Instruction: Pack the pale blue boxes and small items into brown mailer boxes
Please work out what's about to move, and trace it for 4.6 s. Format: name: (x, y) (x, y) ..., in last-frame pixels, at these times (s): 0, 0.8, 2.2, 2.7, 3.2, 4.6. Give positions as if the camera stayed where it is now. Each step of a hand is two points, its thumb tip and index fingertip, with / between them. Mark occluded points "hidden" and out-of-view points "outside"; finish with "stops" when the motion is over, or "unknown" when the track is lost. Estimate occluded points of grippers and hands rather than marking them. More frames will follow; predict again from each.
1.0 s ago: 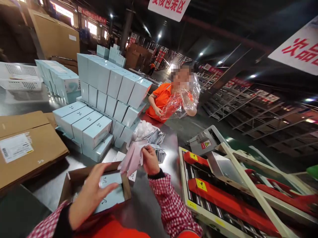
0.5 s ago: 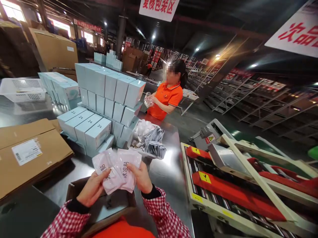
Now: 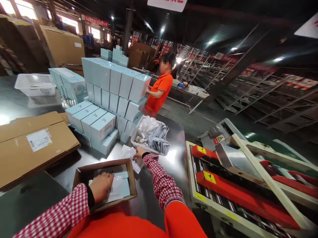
brown mailer box: (105, 185) (100, 193) hidden hidden hidden hidden
brown mailer box: (34, 145) (34, 145) (34, 145) (34, 145) (37, 144) (95, 211)
white sachets with printed characters: (113, 188) (103, 193) hidden hidden hidden hidden
left hand: (104, 193)/(115, 180) (85, 207)/(91, 191) unknown
right hand: (131, 154)/(132, 148) (115, 188)/(122, 171) unknown

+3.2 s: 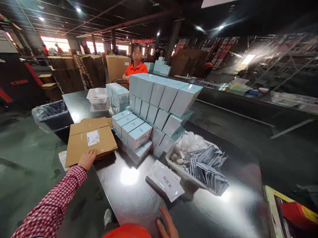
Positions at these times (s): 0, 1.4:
brown mailer box: (90, 141) (123, 223)
left hand: (93, 155)/(96, 150) (98, 207)/(110, 185)
right hand: (159, 225)/(156, 209) (172, 212)/(170, 198)

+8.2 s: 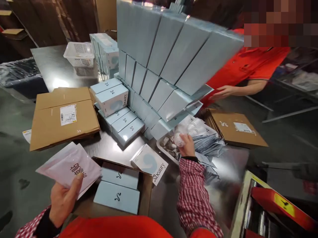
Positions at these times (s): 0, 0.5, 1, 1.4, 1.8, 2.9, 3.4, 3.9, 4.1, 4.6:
brown mailer box: (117, 190) (117, 190) (117, 190) (104, 214) (106, 195) outside (273, 219) outside hidden hidden
brown mailer box: (65, 119) (65, 119) (65, 119) (65, 119) (65, 119) hidden hidden (67, 119) (67, 118) (25, 191)
bunch of white sachets: (70, 169) (73, 157) (74, 166) (108, 208) (108, 198) hidden hidden hidden hidden hidden
small bubble-wrapped item: (179, 139) (105, 191) hidden hidden hidden hidden hidden hidden hidden hidden
left hand: (83, 174)/(81, 176) (76, 162)/(79, 154) (72, 184)/(70, 181) (96, 197)/(106, 179) unknown
right hand: (180, 132)/(181, 132) (113, 206)/(113, 186) (90, 205)/(93, 186) (155, 227)/(156, 183) (119, 196)/(138, 173) outside/(180, 234) (249, 200)/(262, 196) (251, 223)/(244, 213) (171, 217)/(173, 209) (74, 196)/(69, 189)

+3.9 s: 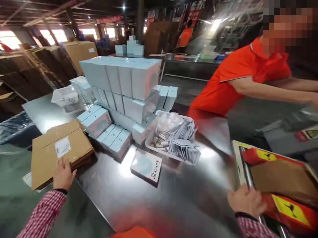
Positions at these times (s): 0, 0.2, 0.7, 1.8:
brown mailer box: (61, 151) (60, 150) (26, 220) (92, 229)
left hand: (72, 167)/(65, 160) (66, 164)/(68, 158) outside (55, 225)/(58, 208)
right hand: (232, 182)/(229, 177) (175, 210)/(177, 202) (70, 200)/(67, 202) (132, 198)/(137, 179)

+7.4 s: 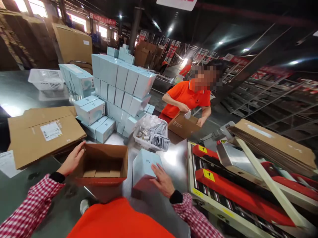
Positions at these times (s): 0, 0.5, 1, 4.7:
brown mailer box: (102, 169) (93, 177) (96, 175) (118, 161)
pale blue box with Beauty lettering: (154, 167) (110, 159) (110, 162) (124, 161)
pale blue box: (144, 170) (101, 184) (101, 182) (123, 167)
left hand: (84, 149)/(85, 142) (94, 146)/(96, 142) (94, 148)/(97, 143) (106, 142)/(106, 141)
right hand: (151, 180)/(149, 167) (126, 181)/(116, 182) (123, 191)/(112, 183) unknown

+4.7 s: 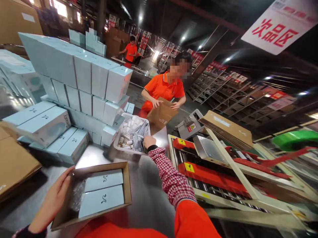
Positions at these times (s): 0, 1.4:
brown mailer box: (93, 195) (100, 210)
left hand: (70, 175)/(73, 168) (86, 211)/(87, 184)

